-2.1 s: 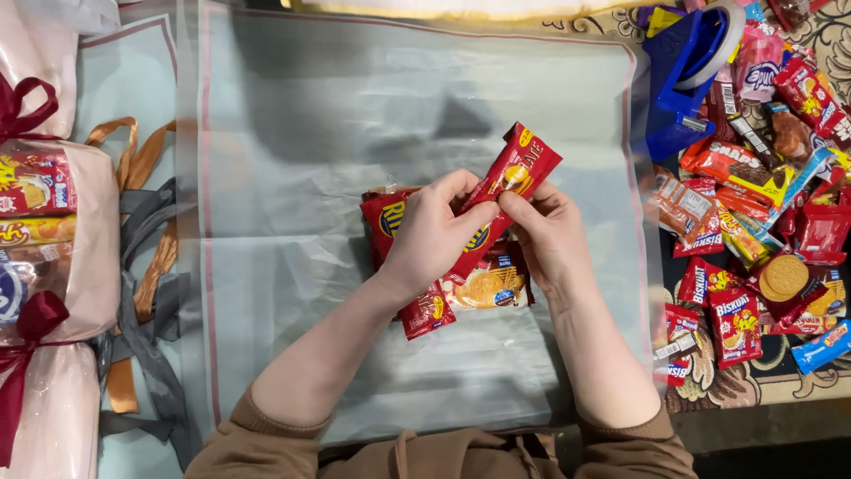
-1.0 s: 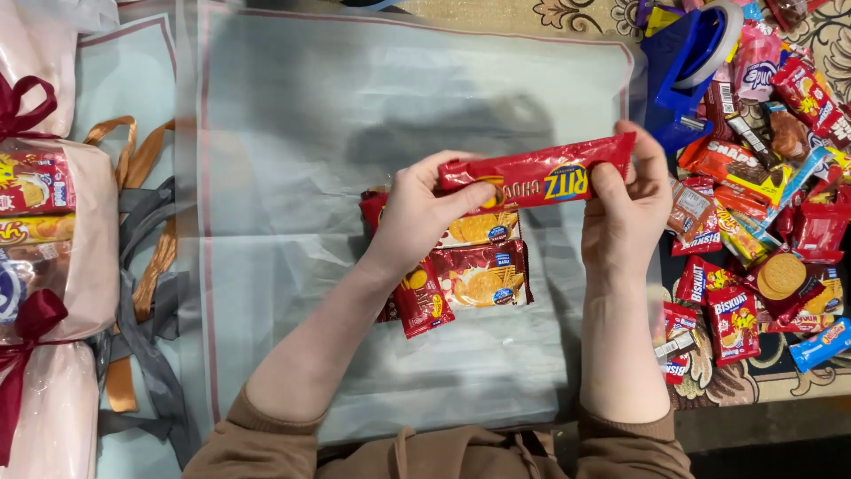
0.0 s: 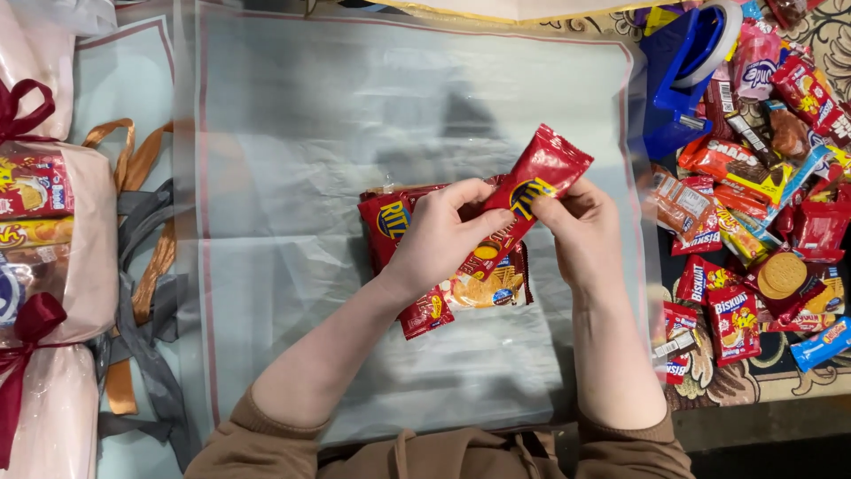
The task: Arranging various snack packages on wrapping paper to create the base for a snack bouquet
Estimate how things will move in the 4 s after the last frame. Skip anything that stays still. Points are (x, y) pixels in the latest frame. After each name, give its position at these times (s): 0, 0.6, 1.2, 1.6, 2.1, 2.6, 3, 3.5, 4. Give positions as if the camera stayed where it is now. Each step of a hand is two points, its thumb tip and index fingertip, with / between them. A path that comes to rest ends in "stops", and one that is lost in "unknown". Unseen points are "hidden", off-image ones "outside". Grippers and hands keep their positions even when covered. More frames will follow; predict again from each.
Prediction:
red Ritz chocolate packet: (523, 202) (506, 210) (556, 189) (451, 240) (403, 253) hidden hidden hidden hidden
red Ritz chocolate packet: (392, 233) (392, 233) (392, 233) (384, 253) (310, 239) (398, 245) (410, 255) stops
left hand: (509, 222)/(509, 211) (502, 194)/(501, 187) (379, 192)/(373, 178) (367, 211)/(353, 200) (287, 181)/(266, 169) (387, 197)/(374, 182) (398, 202)/(385, 186) (431, 260)/(422, 202) (416, 246)/(403, 177)
right hand: (530, 195)/(538, 182) (511, 203)/(525, 170) (562, 174)/(568, 166) (476, 237)/(478, 200) (420, 296)/(421, 254) (430, 298)/(434, 254) (417, 312)/(439, 261) (436, 324)/(445, 283) (428, 324)/(438, 277)

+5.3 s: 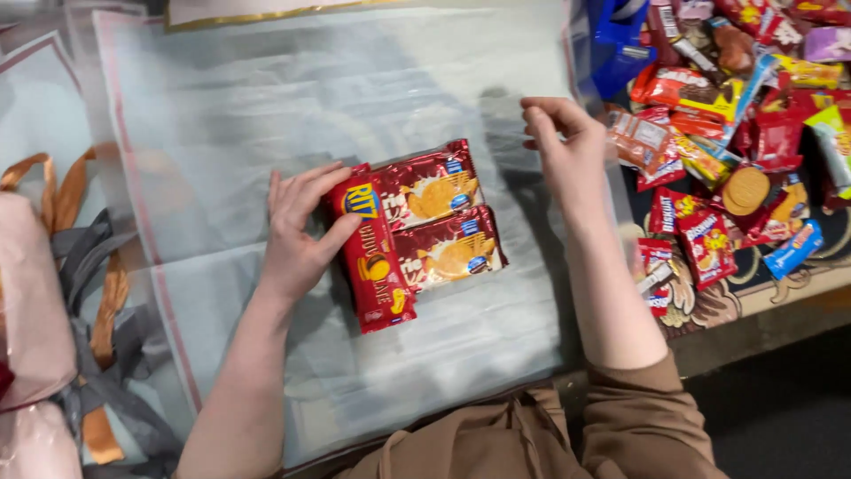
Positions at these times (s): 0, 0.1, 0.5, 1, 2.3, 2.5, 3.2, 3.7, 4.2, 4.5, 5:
orange and yellow Snaps packet: (686, 92) (686, 92) (686, 92) (686, 92) (678, 89) (729, 98) (543, 220) stops
thin dark brown snack stick: (691, 53) (691, 53) (691, 53) (691, 53) (691, 53) (723, 59) (551, 170) (558, 179) (568, 187) (564, 187) (610, 140)
left hand: (364, 216)/(353, 170) (363, 214)/(350, 170) (362, 211)/(350, 170) (322, 191)/(329, 161) (345, 198)/(337, 166) (344, 198)/(336, 165) (346, 200)/(341, 167) stops
right hand: (526, 115)/(520, 106) (498, 131)/(501, 108) (433, 324)/(394, 213) (398, 321)/(371, 226) (699, 97)/(726, 96) (762, 99)/(800, 88) (592, 94)/(601, 90) (556, 128)/(574, 135) (551, 151)/(555, 139) (554, 144)/(558, 139) (685, 97)/(659, 112)

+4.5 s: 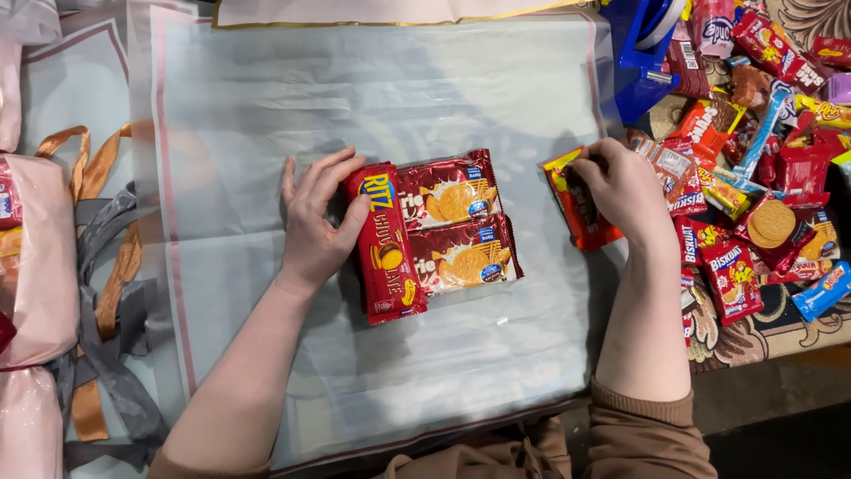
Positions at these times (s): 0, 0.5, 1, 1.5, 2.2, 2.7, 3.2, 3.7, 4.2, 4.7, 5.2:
orange and yellow Snaps packet: (577, 202) (577, 202) (577, 202) (577, 202) (577, 202) (520, 167) (449, 197) (450, 196) stops
thin dark brown snack stick: (585, 202) (635, 157) (687, 112) (552, 124) (647, 160) stops
right hand: (575, 164)/(578, 161) (709, 125)/(682, 140) (722, 151)/(717, 110) (583, 143)/(573, 115) (650, 137)/(652, 132) (519, 202)/(535, 138) (479, 223)/(471, 171) (467, 226)/(461, 168) (484, 215)/(480, 163) (626, 130)/(627, 116) (730, 143)/(732, 148)

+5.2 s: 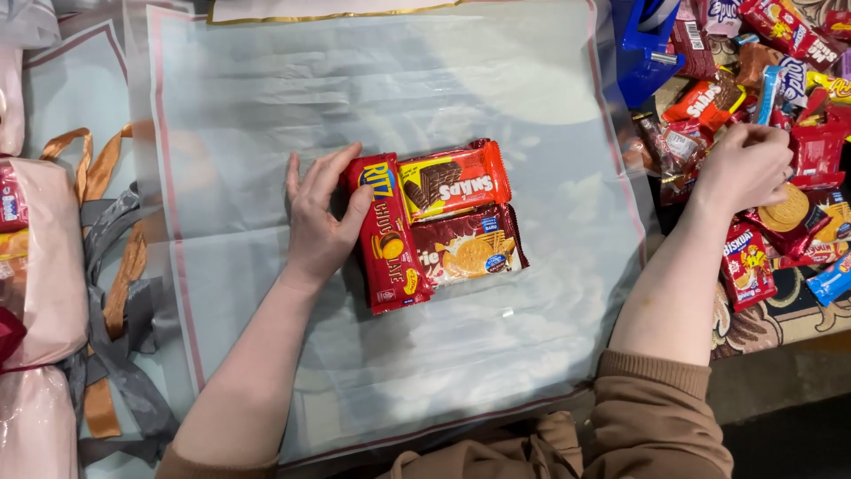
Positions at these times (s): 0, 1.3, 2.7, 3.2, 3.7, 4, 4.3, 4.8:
orange and yellow Snaps packet: (703, 102) (474, 243) (462, 246) stops
left hand: (368, 188)/(360, 152) (366, 191)/(359, 156) (364, 187)/(359, 152) (370, 187)/(360, 149) (373, 186)/(357, 143) (387, 205)/(364, 144) (385, 206)/(369, 159) (373, 196)/(361, 148)
right hand: (740, 124)/(741, 130) (504, 231)/(511, 203) (497, 193)/(489, 139) (477, 210)/(472, 148) (475, 209)/(466, 145) (465, 262)/(450, 190) (465, 254)/(441, 214) (549, 142)/(545, 133)

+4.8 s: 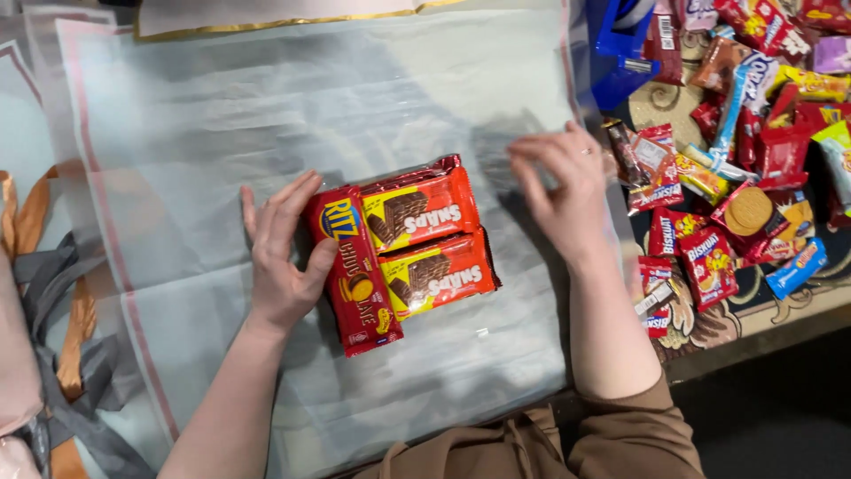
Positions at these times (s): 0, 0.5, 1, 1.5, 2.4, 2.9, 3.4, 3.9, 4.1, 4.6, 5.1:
brown and white Ronde packet: (738, 69) (738, 69) (738, 69) (738, 69) (738, 69) (738, 69) (736, 73) (602, 165) (528, 158) (500, 157) (414, 207)
brown and white Ronde packet: hidden hidden (672, 142) (618, 151) stops
red Biskuat packet: (654, 169) (654, 169) (767, 140) (661, 118) stops
right hand: (517, 164)/(514, 153) (671, 144)/(678, 144) (749, 146)/(796, 132) (723, 158)/(786, 153) (731, 142)/(778, 143) (736, 124)/(732, 117) (752, 92)/(762, 99) (635, 126)/(625, 114) (545, 160)/(569, 118) (504, 208)/(519, 130) (436, 263)/(427, 167)

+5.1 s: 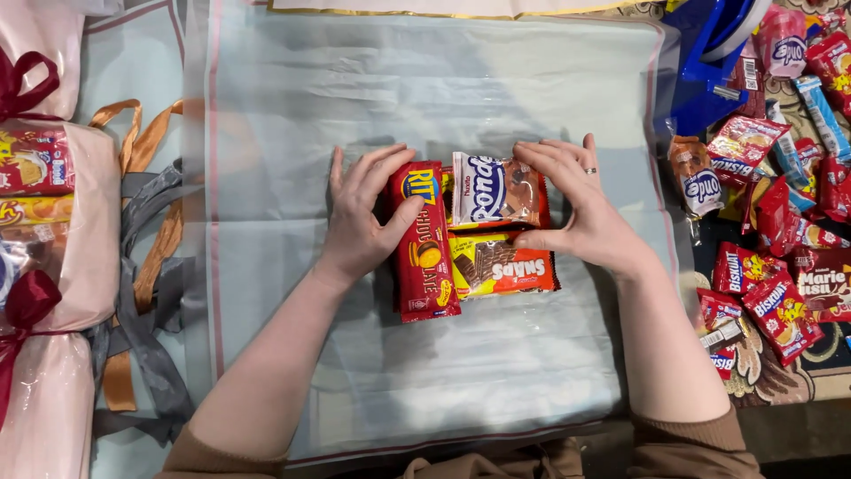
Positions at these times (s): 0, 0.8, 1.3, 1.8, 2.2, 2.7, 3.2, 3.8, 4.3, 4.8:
right hand: (507, 247)/(517, 150) (511, 241)/(520, 148) (541, 208)/(547, 154) (531, 215)/(528, 151) (505, 227)/(520, 166) (501, 236)/(506, 162) (507, 236)/(489, 182) (501, 259)/(486, 182) (593, 193)/(574, 151) (600, 155)/(593, 146)

